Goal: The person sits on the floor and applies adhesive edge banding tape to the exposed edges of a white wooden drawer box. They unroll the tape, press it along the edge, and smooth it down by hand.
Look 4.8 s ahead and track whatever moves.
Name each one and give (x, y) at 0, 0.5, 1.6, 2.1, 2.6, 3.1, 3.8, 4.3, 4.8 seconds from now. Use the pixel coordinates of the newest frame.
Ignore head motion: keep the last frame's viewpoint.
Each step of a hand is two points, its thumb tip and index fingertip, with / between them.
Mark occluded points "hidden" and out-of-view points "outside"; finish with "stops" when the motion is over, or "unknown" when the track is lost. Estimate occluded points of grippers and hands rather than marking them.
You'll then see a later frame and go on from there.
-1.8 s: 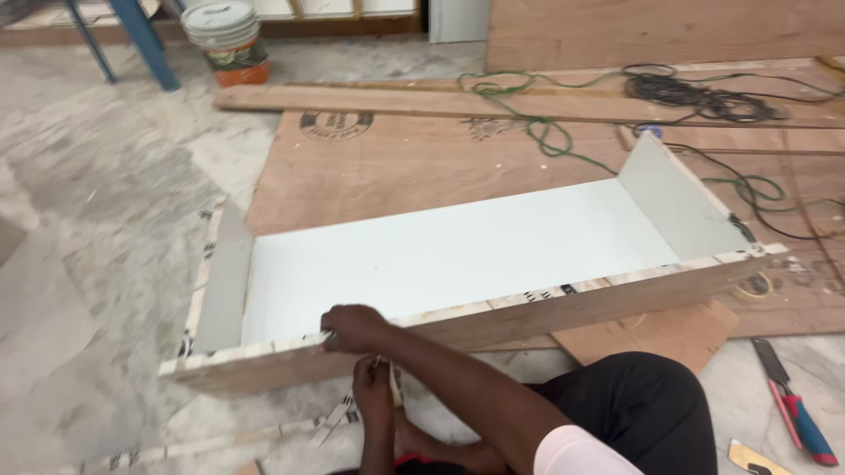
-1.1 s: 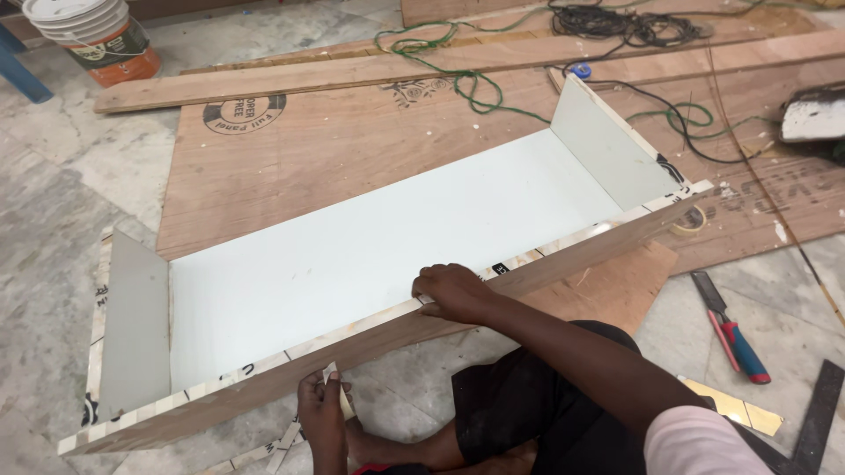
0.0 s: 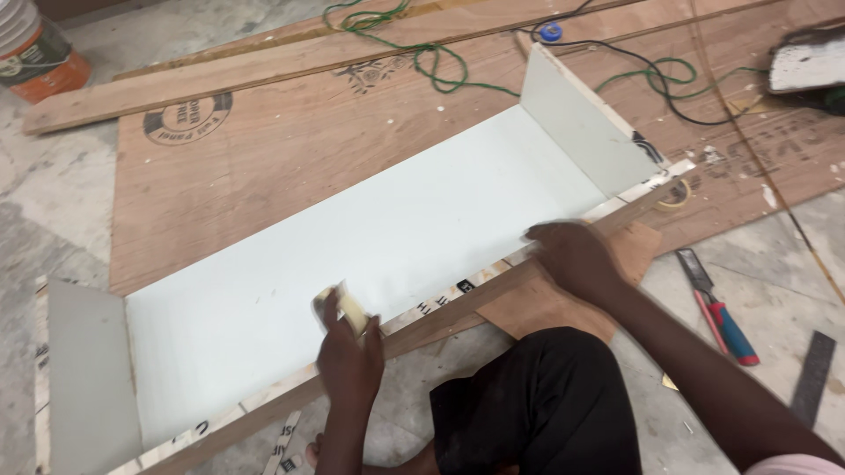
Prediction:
cream masking tape roll: (343, 310) (436, 264) (528, 227) (535, 223) (536, 226) (536, 225) (472, 243) (354, 414) (266, 461)
left hand: (376, 323)/(331, 294) (465, 291)/(429, 237) (550, 247)/(531, 199) (558, 244)/(535, 198) (561, 244)/(533, 199) (561, 245)/(532, 201) (494, 250)/(470, 216) (369, 418)/(332, 381) (252, 455)/(248, 437)
right hand: (530, 253)/(530, 239) (593, 250)/(575, 224) (634, 208)/(632, 189) (608, 211)/(611, 210) (684, 159)/(687, 167) (688, 158)/(694, 162) (605, 178)/(605, 173) (346, 385)/(356, 376) (241, 403)/(257, 393)

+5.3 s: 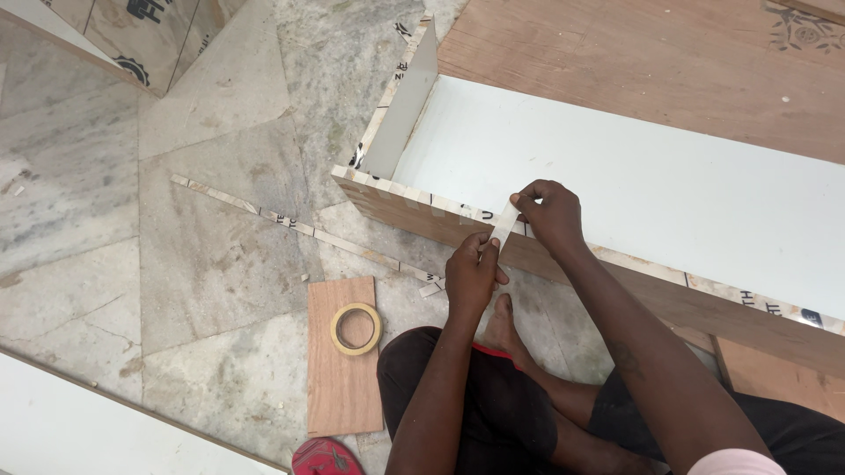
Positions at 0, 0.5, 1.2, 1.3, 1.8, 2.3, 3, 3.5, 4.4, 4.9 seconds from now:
cream masking tape roll: (490, 259) (484, 258) (484, 255) (484, 255) (487, 255) (486, 255) (494, 261) (506, 289) (550, 281) (516, 270)
left hand: (497, 240)/(496, 239) (490, 239)/(495, 242) (486, 236)/(493, 241) (486, 235)/(492, 240) (486, 236)/(491, 240) (486, 231)/(492, 236) (489, 233)/(489, 235) (508, 273)/(510, 266) (556, 279)/(538, 247) (525, 255)/(528, 254)
right hand: (513, 197)/(519, 204) (504, 195)/(512, 204) (485, 213)/(495, 222) (480, 214)/(496, 222) (489, 212)/(494, 209) (482, 227)/(503, 219) (485, 232)/(505, 217) (500, 245)/(510, 216) (560, 256)/(569, 259) (538, 202)/(546, 207)

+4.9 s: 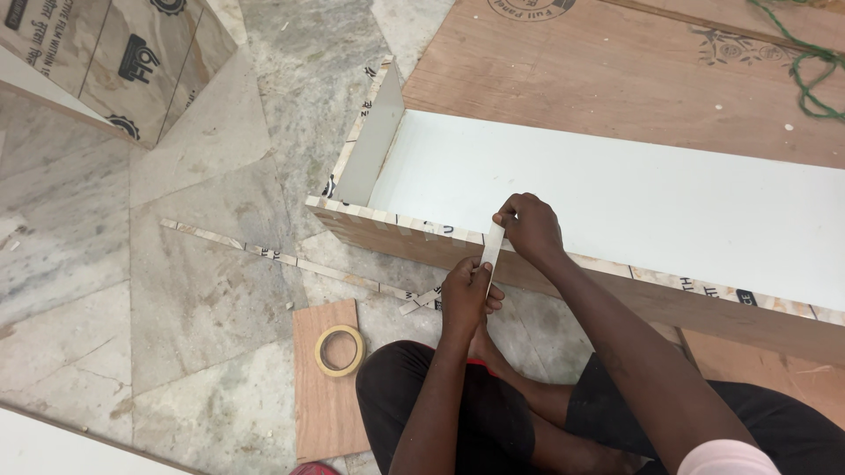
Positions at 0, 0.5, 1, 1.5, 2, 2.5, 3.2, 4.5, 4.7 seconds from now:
cream masking tape roll: (483, 280) (483, 277) (484, 278) (483, 279) (487, 278) (495, 279) (507, 306) (532, 310) (523, 290)
left hand: (488, 265)/(492, 264) (486, 259)/(493, 262) (486, 259)/(493, 262) (487, 254)/(493, 259) (487, 253)/(495, 255) (491, 253)/(496, 260) (513, 282)/(512, 280) (541, 298)/(533, 276) (531, 275)/(528, 265)
right hand: (497, 216)/(505, 220) (496, 212)/(506, 219) (482, 231)/(498, 235) (485, 220)/(496, 234) (487, 253)/(507, 241) (486, 253)/(505, 241) (483, 254)/(502, 243) (548, 241)/(555, 242) (537, 219)/(544, 223)

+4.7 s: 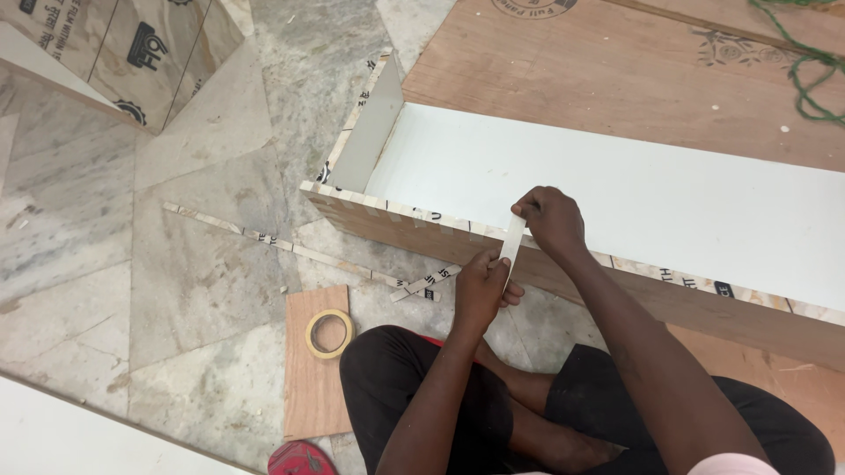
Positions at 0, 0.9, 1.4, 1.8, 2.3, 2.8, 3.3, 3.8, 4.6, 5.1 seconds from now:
cream masking tape roll: (500, 276) (500, 278) (500, 269) (504, 270) (507, 272) (516, 290) (525, 343) (512, 340) (664, 318) (781, 331)
left hand: (506, 261)/(506, 252) (507, 256)/(511, 262) (507, 253)/(510, 256) (506, 252)/(510, 255) (505, 256)/(509, 258) (520, 270)/(516, 270) (536, 338)/(533, 330) (519, 320)/(515, 308) (534, 248)/(527, 218) (590, 267)/(590, 253)
right hand: (517, 208)/(524, 212) (503, 218)/(512, 222) (515, 217)/(523, 219) (507, 251)/(518, 236) (508, 252)/(525, 241) (506, 252)/(524, 242) (512, 260)/(528, 241) (550, 257)/(560, 244) (666, 344)/(665, 343) (787, 355)/(789, 349)

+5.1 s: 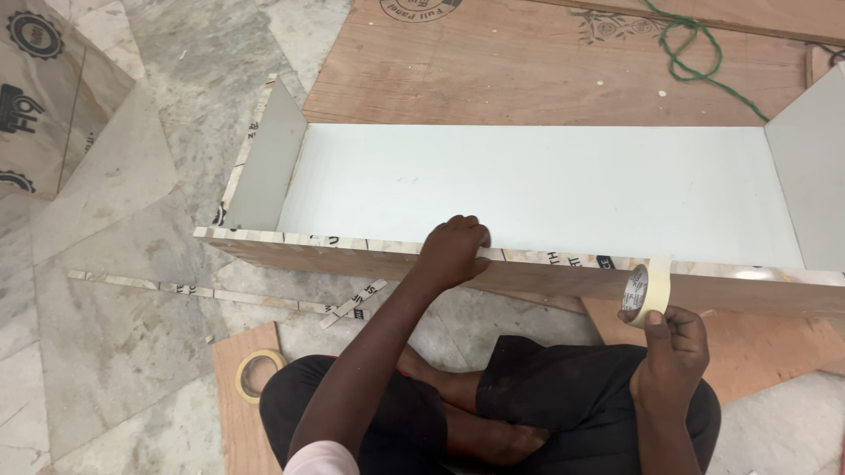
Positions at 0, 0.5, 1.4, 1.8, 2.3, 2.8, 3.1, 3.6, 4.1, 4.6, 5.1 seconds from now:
cream masking tape roll: (646, 293) (653, 305) (839, 389) outside (763, 380) outside outside (829, 368) (822, 367) (818, 367) (812, 360)
left hand: (483, 262)/(480, 249) (556, 265)/(550, 253) (771, 272)/(757, 270) (783, 274)/(769, 272) (576, 260)/(566, 257) (596, 277)/(594, 259) (697, 285)/(692, 264) outside (771, 272)/(753, 270) (712, 270)/(698, 265) (817, 274)/(799, 269)
right hand: (653, 315)/(655, 309) (661, 327)/(662, 321) outside outside (777, 407)/(780, 399) outside outside (827, 378)/(833, 376) (823, 378)/(829, 374) (822, 380)/(828, 374) (815, 373)/(818, 368)

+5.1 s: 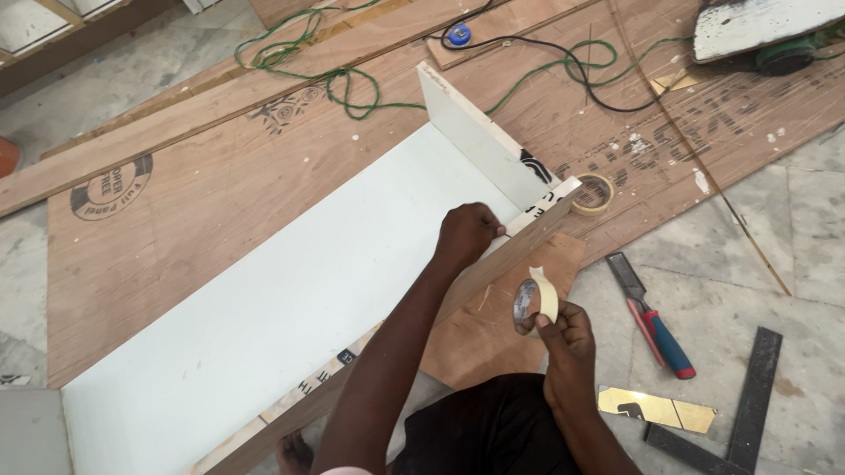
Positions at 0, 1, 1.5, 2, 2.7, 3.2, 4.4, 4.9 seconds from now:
cream masking tape roll: (535, 303) (537, 302) (538, 307) (537, 310) (531, 309) (530, 313) (305, 466) outside
left hand: (504, 227)/(494, 230) (506, 228)/(499, 229) (428, 284)/(425, 287) (465, 254)/(459, 259) (403, 299)/(404, 300) (433, 275)/(430, 276) outside outside
right hand: (540, 316)/(545, 304) (541, 316)/(546, 303) (540, 319)/(548, 305) (541, 320)/(549, 308) (532, 317)/(542, 304) (528, 326)/(539, 312) outside/(320, 469) outside

